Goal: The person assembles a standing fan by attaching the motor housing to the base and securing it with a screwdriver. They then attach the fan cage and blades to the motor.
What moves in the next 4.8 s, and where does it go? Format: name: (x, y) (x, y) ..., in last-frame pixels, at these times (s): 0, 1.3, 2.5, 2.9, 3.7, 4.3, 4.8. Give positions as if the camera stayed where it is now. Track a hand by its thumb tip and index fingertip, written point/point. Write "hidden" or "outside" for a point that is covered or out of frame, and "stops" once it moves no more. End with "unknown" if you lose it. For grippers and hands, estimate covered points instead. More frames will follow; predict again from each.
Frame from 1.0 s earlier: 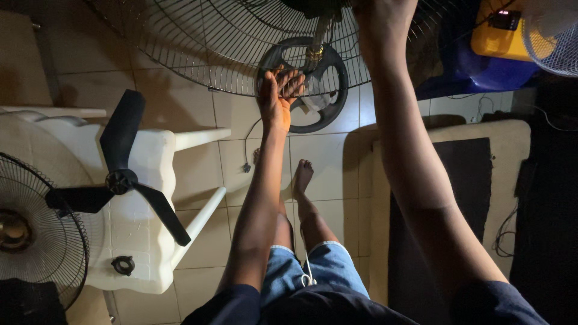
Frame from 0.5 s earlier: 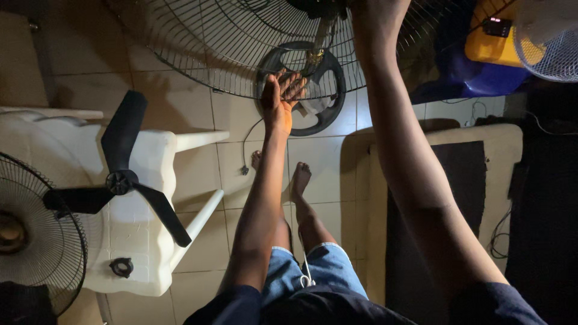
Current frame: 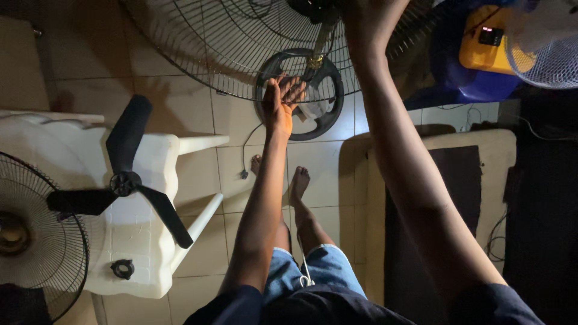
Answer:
yellow-handled screwdriver: hidden outside outside outside outside (340, 3) (348, 20)
black wire rear fan cage: (280, 27) (300, 6) (300, 8) (302, 6) (303, 14) stops
left hand: (270, 82)/(284, 73) (308, 41)/(313, 32) (313, 43)/(311, 28) (319, 45)/(314, 29) (322, 48)/(310, 32) (322, 44)/(309, 29) (321, 42)/(313, 27)

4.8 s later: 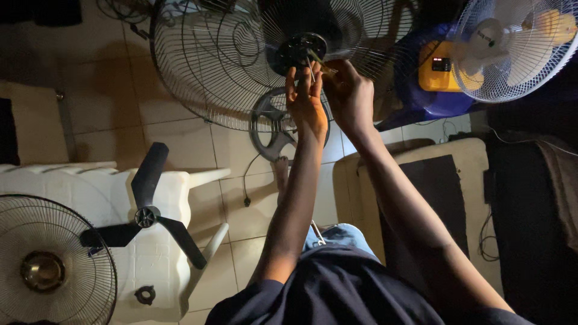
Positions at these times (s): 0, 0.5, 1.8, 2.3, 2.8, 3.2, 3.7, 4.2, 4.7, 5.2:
yellow-handled screwdriver: (323, 66) (324, 66) (310, 60) (309, 56) (312, 59) (309, 66) (310, 67) (309, 67) (316, 67) (317, 66)
right hand: (325, 77)/(330, 64) (323, 73)/(326, 61) (310, 66)/(318, 61) (316, 58)/(316, 64) (314, 63)/(316, 60) (310, 68)/(318, 64) (316, 64)/(318, 66) (316, 73)/(313, 70) (321, 69)/(324, 77) (324, 77)/(325, 67)

